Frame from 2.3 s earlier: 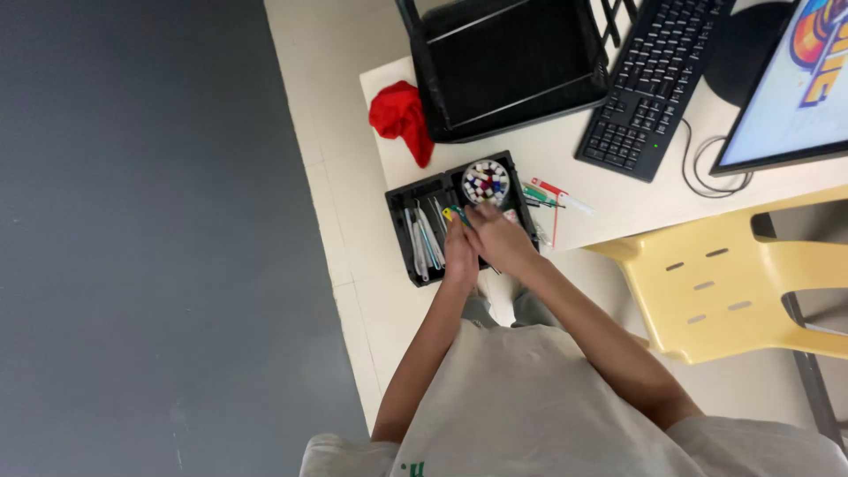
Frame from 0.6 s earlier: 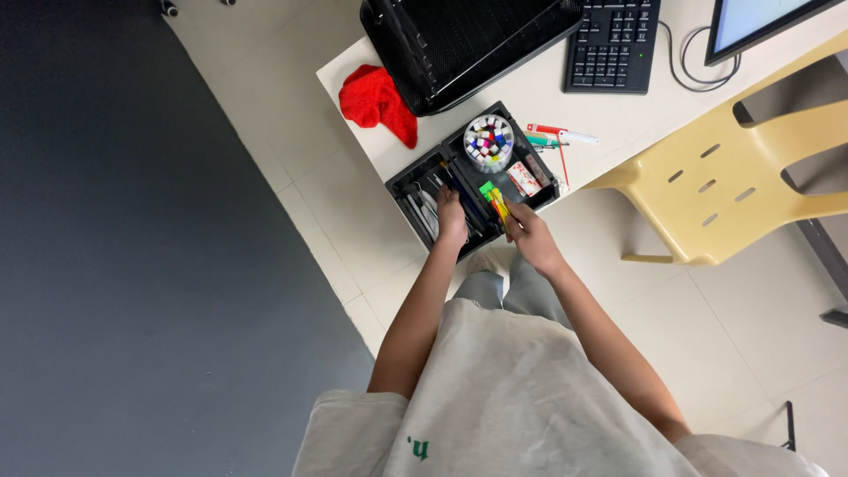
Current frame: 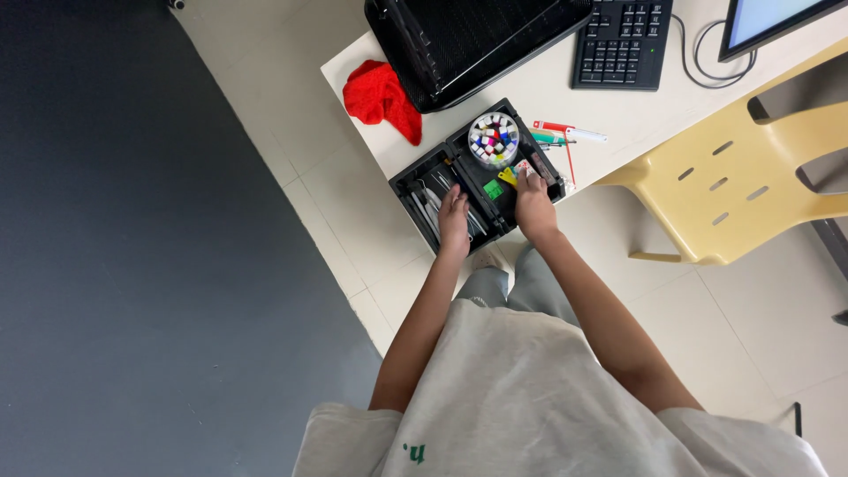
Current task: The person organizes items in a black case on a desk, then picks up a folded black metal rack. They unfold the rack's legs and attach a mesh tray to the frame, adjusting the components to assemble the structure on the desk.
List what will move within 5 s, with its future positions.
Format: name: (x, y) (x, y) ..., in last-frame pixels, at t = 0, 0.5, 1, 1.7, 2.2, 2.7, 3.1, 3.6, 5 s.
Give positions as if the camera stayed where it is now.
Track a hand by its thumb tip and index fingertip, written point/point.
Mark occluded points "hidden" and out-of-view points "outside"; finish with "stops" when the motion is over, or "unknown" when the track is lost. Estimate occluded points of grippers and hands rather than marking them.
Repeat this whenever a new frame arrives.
white plastic fastener strip: (590, 135) (590, 135) (590, 135) (590, 135) (587, 127) (576, 114) (564, 116) (559, 128) (510, 191)
red plastic fastener strip: (553, 126) (553, 126) (553, 126) (553, 126) (553, 126) (553, 126) (549, 123) (549, 131) (499, 187)
thin red stick: (570, 159) (570, 159) (570, 159) (570, 159) (570, 159) (570, 159) (578, 158) (572, 171) (469, 224)
left hand: (460, 195)/(457, 185) (457, 197)/(457, 185) (456, 197)/(457, 185) (463, 187)/(469, 177) (533, 149)/(543, 145) (563, 132)/(572, 125) (581, 143)/(590, 136) (588, 165)/(578, 158) (460, 206)/(454, 203)
right hand: (522, 198)/(520, 170) (521, 199)/(519, 189) (514, 190)/(516, 182) (512, 194)/(516, 177) (598, 127)/(594, 114) (590, 111)/(596, 105) (576, 112)/(570, 101) (578, 120)/(576, 110) (518, 190)/(516, 177)

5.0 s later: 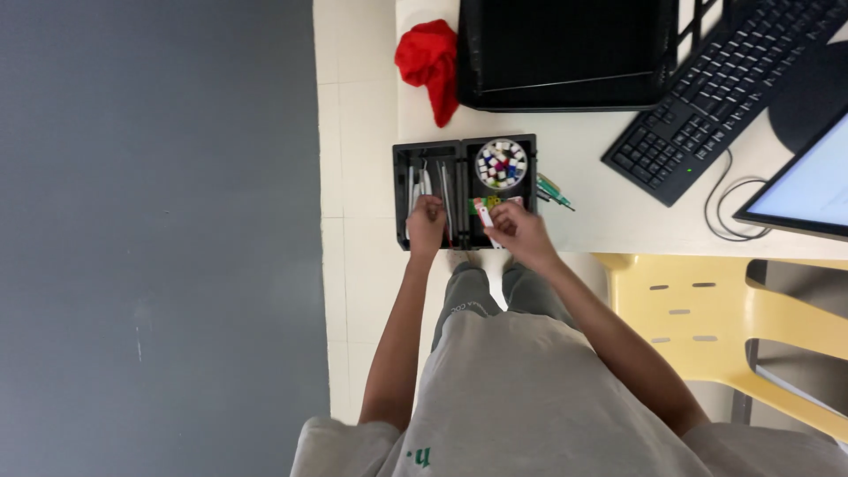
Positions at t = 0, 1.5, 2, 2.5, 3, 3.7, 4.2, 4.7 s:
left hand: (439, 208)/(435, 203) (456, 207)/(459, 199) (539, 225)/(539, 217) (551, 215)/(545, 199) (491, 231)/(489, 212) (484, 233)/(482, 220) (514, 241)/(510, 225) (544, 231)/(541, 228)
right hand: (488, 228)/(494, 216) (495, 229)/(501, 220) (551, 206)/(554, 192) (566, 209)/(573, 199) (522, 238)/(522, 218) (560, 228)/(560, 214) (570, 216)/(569, 204) (557, 206)/(562, 184)

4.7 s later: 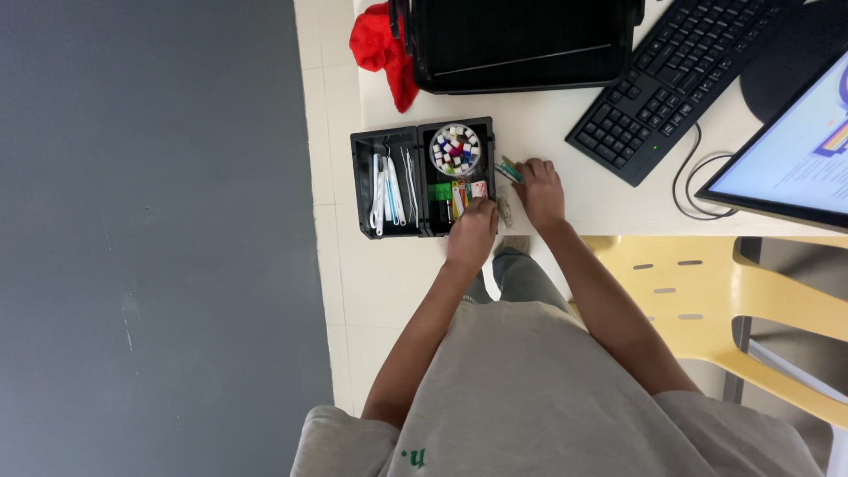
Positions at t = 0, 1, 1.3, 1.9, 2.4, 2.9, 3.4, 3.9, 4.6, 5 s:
green plastic fastener strip: (511, 170) (553, 185) (551, 182) (553, 189) stops
thin metal tool: (509, 175) (563, 176) (546, 194) (433, 214) (375, 226) (366, 218) (350, 216) (353, 196) (375, 194) hidden
small white-tipped black tool: hidden hidden hidden hidden hidden hidden (394, 210) (415, 198) (417, 206) (418, 205)
left hand: (495, 214)/(494, 210) (534, 217)/(535, 213) (545, 192)/(542, 180) (430, 195)/(431, 189) (392, 212)/(394, 204) (395, 204)/(395, 193) (386, 199)/(387, 188) (392, 178)/(391, 173) (416, 210)/(416, 203) (417, 216)/(415, 209)
right hand: (515, 187)/(518, 164) (567, 186)/(572, 183) (548, 195)/(548, 189) (469, 207)/(471, 200) (441, 220)/(444, 215) (426, 203)/(422, 197) (393, 212)/(394, 208) (414, 210)/(417, 203) (416, 213)/(420, 207) (418, 215)/(421, 209)

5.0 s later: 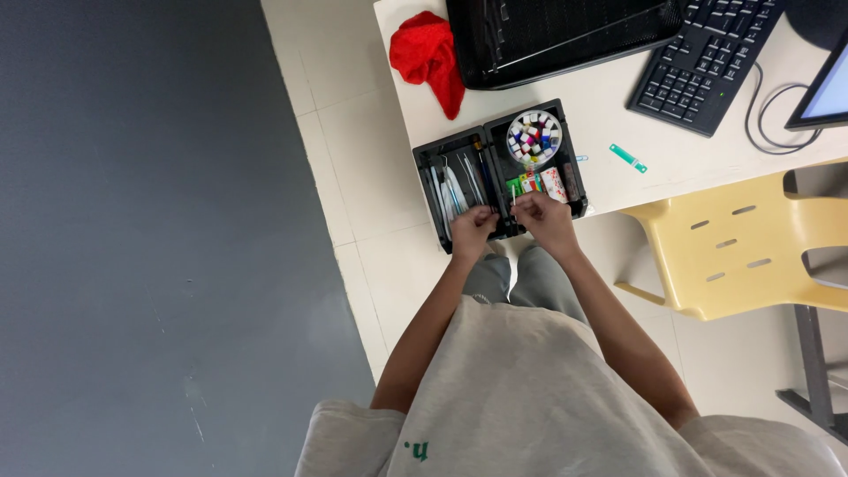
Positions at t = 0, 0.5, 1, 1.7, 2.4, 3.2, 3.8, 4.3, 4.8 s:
small white-tipped black tool: (513, 200) (490, 189) (481, 211) (519, 199) (516, 208) (515, 205) (515, 204) hidden hidden
left hand: (496, 217)/(492, 211) (487, 216)/(491, 209) (464, 200)/(471, 194) (482, 173)/(479, 168) (487, 195)/(482, 182) (491, 200)/(493, 193) (489, 205)/(491, 197) (489, 201)/(491, 197) (492, 200)/(488, 191)
right hand: (515, 210)/(516, 203) (492, 194)/(489, 190) (490, 217)/(488, 210) (518, 211)/(521, 205) (518, 215)/(518, 209) (517, 210)/(519, 205) (520, 212)/(519, 205) (503, 215)/(501, 205) (550, 207)/(547, 199)

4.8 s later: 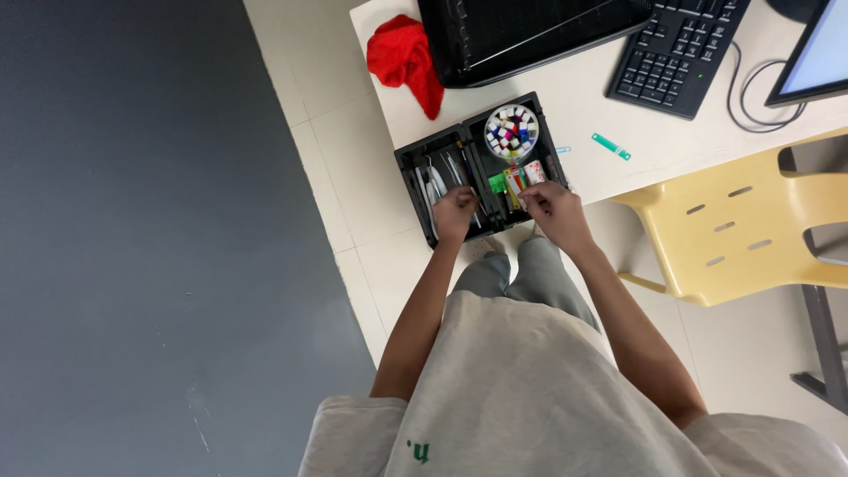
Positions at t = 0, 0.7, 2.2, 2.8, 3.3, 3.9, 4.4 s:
green plastic fastener strip: (611, 146) (599, 155) (606, 165) (547, 180) (508, 190) hidden hidden
small clear plastic tube: hidden (584, 179) (608, 184) (515, 209) (481, 210) (492, 180) (501, 185)
left hand: (476, 198)/(472, 189) (529, 179)/(527, 166) (609, 187)/(607, 169) (519, 225)/(516, 215) (489, 226)/(482, 217) (493, 202)/(489, 195) (482, 217)/(481, 210)
right hand: (528, 201)/(525, 194) (603, 160)/(608, 144) (604, 161)/(599, 166) (542, 177)/(542, 177) (518, 192)/(514, 179) (510, 194)/(510, 184) (506, 203)/(506, 197)

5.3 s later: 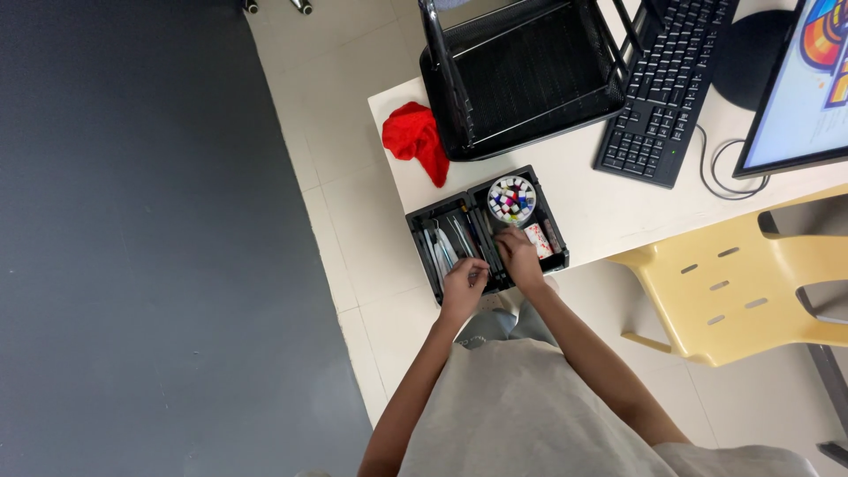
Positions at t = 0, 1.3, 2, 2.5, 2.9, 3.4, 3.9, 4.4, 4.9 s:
black compartment case: (486, 235) (486, 235) (485, 240) (538, 219) (539, 214) stops
red cloth: (415, 136) (415, 136) (415, 136) (415, 136) (415, 136) (415, 136) (407, 132) (432, 185) (442, 222)
left hand: (485, 270)/(485, 264) (460, 267)/(463, 260) (434, 273)/(416, 249) (486, 250)/(476, 219) (491, 245)/(476, 218) (453, 263)/(437, 242) (378, 237)/(372, 218) (353, 233)/(358, 221) (363, 234)/(371, 225)
right hand: (500, 243)/(498, 235) (530, 248)/(520, 226) (554, 243)/(560, 233) (609, 222)/(616, 216) (615, 222)/(633, 196) (474, 265)/(463, 232) (395, 154)/(377, 128) (421, 174)/(418, 149) (421, 242)/(415, 213)

